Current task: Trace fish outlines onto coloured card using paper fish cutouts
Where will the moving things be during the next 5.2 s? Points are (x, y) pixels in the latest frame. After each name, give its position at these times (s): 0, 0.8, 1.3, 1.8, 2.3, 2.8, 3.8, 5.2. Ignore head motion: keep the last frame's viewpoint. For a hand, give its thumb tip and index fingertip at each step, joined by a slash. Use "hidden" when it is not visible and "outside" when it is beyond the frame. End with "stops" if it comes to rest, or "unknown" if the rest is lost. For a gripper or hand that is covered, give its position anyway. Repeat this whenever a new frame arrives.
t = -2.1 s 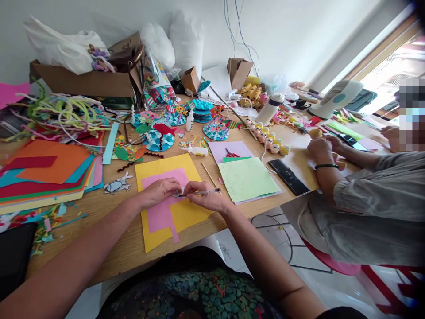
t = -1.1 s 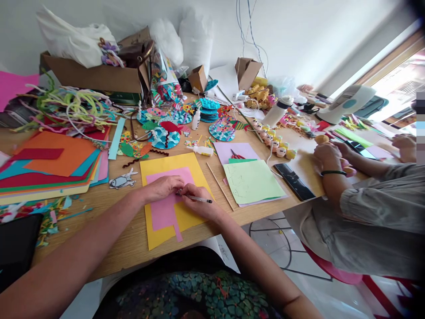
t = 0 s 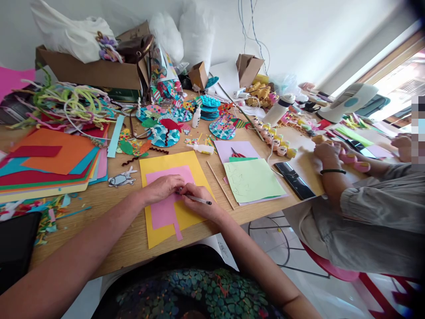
clear pen with black tip: (197, 199) (203, 200) (211, 201) (214, 198) (212, 195) (209, 193) (211, 191) (216, 192)
white paper fish cutout: (179, 192) (185, 190) (189, 190) stops
left hand: (183, 189)/(182, 196) (182, 188)/(186, 193) (184, 192)/(186, 193) (184, 191)/(185, 193) (184, 191)/(185, 192) (184, 191)/(185, 193) (188, 191)/(192, 193) (192, 192)/(194, 195)
right hand: (185, 197)/(181, 197) (192, 199)/(188, 200) (198, 200)/(195, 200) (202, 198)/(199, 198) (203, 195)/(199, 195) (200, 192)/(198, 192) (202, 191)/(199, 192) (207, 191)/(205, 192)

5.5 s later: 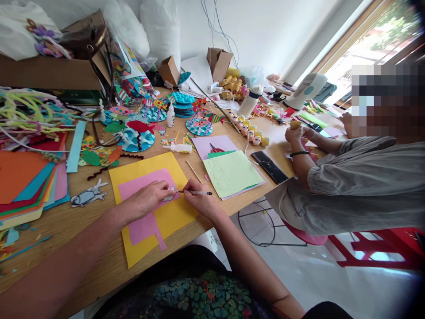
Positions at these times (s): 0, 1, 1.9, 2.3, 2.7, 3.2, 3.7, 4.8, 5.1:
clear pen with black tip: (196, 192) (192, 191) (191, 190) (190, 190) (190, 189) stops
left hand: (174, 196)/(175, 199) (173, 194)/(168, 201) (172, 197)/(171, 200) (172, 197)/(170, 201) (171, 197)/(174, 202) (173, 197)/(173, 201) (174, 191)/(166, 199) (168, 196)/(176, 198) (169, 197)/(176, 198)
right hand: (187, 192)/(186, 194) (183, 191)/(182, 192) (182, 188)/(181, 191) (182, 188)/(181, 190) (182, 187)/(180, 190) (180, 187)/(179, 190) (178, 191)/(176, 193) stops

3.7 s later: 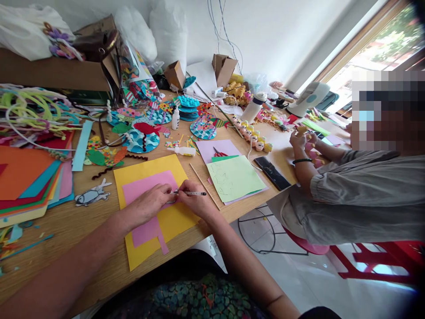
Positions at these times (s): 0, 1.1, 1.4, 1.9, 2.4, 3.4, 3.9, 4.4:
clear pen with black tip: (191, 193) (191, 193) (190, 193) (188, 191) (186, 190) (181, 193) stops
left hand: (177, 194)/(169, 202) (172, 199)/(179, 201) (172, 200)/(179, 201) (167, 200)/(174, 202) (164, 203)/(174, 197) (162, 208)/(172, 202) (160, 207)/(171, 201) (153, 213)/(168, 205)
right hand: (181, 194)/(180, 195) (182, 193)/(180, 195) (180, 193)/(180, 195) (178, 191)/(177, 193) (176, 190)/(175, 192) (171, 194)/(171, 195) (171, 194)/(170, 197) (169, 196)/(167, 198)

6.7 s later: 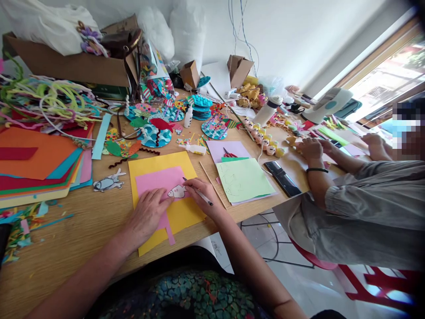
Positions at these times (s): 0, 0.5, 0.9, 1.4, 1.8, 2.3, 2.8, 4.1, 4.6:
clear pen with black tip: (199, 191) (194, 190) (195, 192) (196, 200) (190, 201) (188, 202) (188, 200) (192, 206) (188, 201)
white paper fish cutout: (177, 191) (179, 192) (180, 192) (121, 208) (115, 211) stops
left hand: (162, 203)/(172, 198) (166, 201)/(176, 193) (175, 197)/(183, 187) (121, 210)/(125, 198) (149, 207)/(162, 202) (156, 206)/(166, 199) stops
right hand: (187, 188)/(182, 187) (189, 191)/(181, 182) (189, 191)/(182, 183) (185, 197)/(180, 194) (179, 198)/(176, 197) (179, 199)/(173, 197) (180, 198)/(175, 196) (184, 204)/(180, 204) (178, 196)/(175, 196)

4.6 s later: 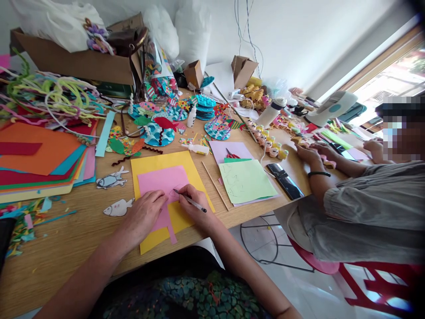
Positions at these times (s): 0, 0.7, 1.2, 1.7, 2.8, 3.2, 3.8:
right hand: (180, 196)/(178, 195) (184, 203)/(181, 201) (184, 199)/(180, 197) (181, 196)/(178, 197) (181, 197)/(178, 195) (182, 199)/(179, 198) (185, 203)/(182, 202)

